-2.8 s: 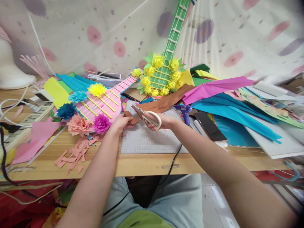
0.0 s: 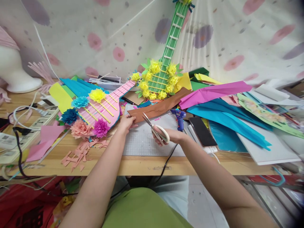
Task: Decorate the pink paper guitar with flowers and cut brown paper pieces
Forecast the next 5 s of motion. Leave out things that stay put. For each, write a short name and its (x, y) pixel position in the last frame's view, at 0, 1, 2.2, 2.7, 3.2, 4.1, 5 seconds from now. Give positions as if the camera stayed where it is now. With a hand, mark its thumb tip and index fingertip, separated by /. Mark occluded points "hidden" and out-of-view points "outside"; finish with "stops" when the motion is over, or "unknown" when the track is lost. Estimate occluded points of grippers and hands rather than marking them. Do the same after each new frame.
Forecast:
white-handled scissors: (156, 129) (148, 128) (148, 127) (148, 126) (148, 128) (147, 123) (144, 123)
right hand: (152, 126)/(154, 137) (143, 123)/(146, 137) (142, 123)/(147, 134) (142, 122)/(147, 134) (143, 125)/(149, 134) (141, 118)/(146, 131) (138, 118)/(144, 130)

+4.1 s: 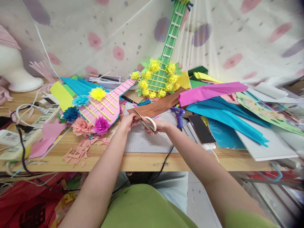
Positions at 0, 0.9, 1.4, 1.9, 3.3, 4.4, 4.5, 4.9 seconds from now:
white-handled scissors: (146, 121) (144, 120) (143, 120) (148, 119) (155, 125) (152, 125) stops
left hand: (137, 115)/(137, 113) (132, 112)/(134, 111) (132, 112)/(133, 111) (128, 113)/(127, 115) (137, 112)/(135, 109) (140, 115)/(138, 113) stops
right hand: (141, 116)/(146, 129) (138, 116)/(144, 128) (137, 116)/(143, 126) (143, 115)/(148, 124) (151, 123)/(155, 132) (147, 119)/(149, 134) stops

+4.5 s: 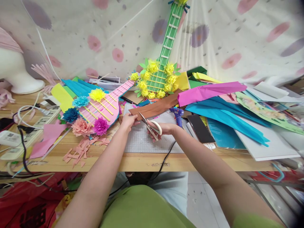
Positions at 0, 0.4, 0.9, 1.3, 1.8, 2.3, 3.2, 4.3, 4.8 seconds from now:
white-handled scissors: (151, 126) (151, 126) (151, 125) (151, 126) (148, 122) (149, 122) (145, 120) (143, 120) (153, 128)
short brown paper strip: hidden hidden hidden hidden hidden hidden hidden (133, 115) (127, 124)
left hand: (139, 116)/(136, 113) (138, 116)/(136, 115) (138, 117)/(136, 115) (138, 116)/(136, 114) (138, 117)/(137, 114) (136, 112)/(136, 114) (133, 112)/(134, 113) (129, 112)/(131, 113) (127, 112)/(127, 109)
right hand: (147, 119)/(148, 134) (146, 119)/(149, 134) (146, 122)/(151, 132) (145, 122)/(151, 132) (143, 118)/(147, 129) (143, 121)/(150, 129) (141, 116)/(146, 128) (138, 119)/(145, 126) (156, 131)/(158, 129)

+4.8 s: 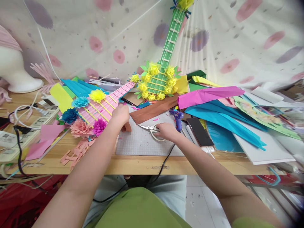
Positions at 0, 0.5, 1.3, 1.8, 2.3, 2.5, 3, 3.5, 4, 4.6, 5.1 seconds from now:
long brown paper sheet: (155, 110) (158, 102) (162, 90) (209, 88) stops
short brown paper strip: (127, 125) (127, 125) (126, 124) (126, 124) (126, 124) (126, 124) (128, 120) (140, 119) (144, 119) (138, 118) (132, 115)
right hand: (156, 134)/(157, 131) (151, 122)/(154, 119) (173, 85)/(177, 82) (186, 83)/(186, 83) (151, 127)/(153, 123) (153, 129)/(155, 126) (151, 125)/(151, 124) (144, 122)/(143, 119) (150, 119)/(149, 118) (152, 120)/(154, 118) (157, 130)/(159, 129)

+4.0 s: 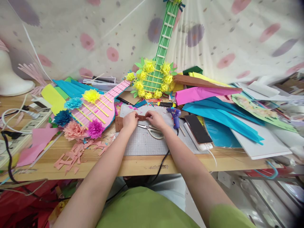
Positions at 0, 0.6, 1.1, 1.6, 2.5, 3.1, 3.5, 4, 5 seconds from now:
white-handled scissors: (152, 130) (152, 130) (150, 127) (166, 116) (151, 116) (150, 126) stops
short brown paper strip: (141, 118) (134, 117) (128, 115) (155, 116) (131, 113) (136, 113) (138, 115) (138, 116) (137, 117)
left hand: (138, 118)/(138, 116) (136, 118)/(132, 116) (130, 116)/(125, 116) (154, 117)/(150, 114) (131, 113)/(126, 113) (135, 114)/(133, 113) (137, 116)/(136, 114) stops
right hand: (147, 118)/(146, 117) (149, 119)/(150, 117) (154, 129)/(156, 128) (158, 118)/(164, 118) (145, 115)/(149, 116) (143, 127)/(150, 129) (143, 126)/(151, 130) (143, 125)/(151, 130) (144, 124)/(153, 130)

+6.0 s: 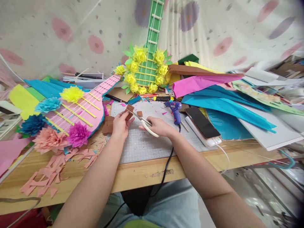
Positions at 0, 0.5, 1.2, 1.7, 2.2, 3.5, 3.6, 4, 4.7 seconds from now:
left hand: (129, 112)/(127, 111) (129, 113)/(128, 112) (130, 114)/(131, 114) (128, 116)/(129, 117) (124, 111)/(122, 111) (129, 113)/(127, 111) (130, 114)/(126, 112) (130, 114)/(124, 113) (129, 118)/(122, 116)
right hand: (138, 128)/(147, 127) (139, 127)/(149, 129) (138, 126)/(150, 130) (138, 126)/(150, 130) (141, 124)/(149, 125) (140, 125)/(149, 129) (140, 126)/(149, 129) (140, 128)/(150, 131) (137, 129)/(149, 135)

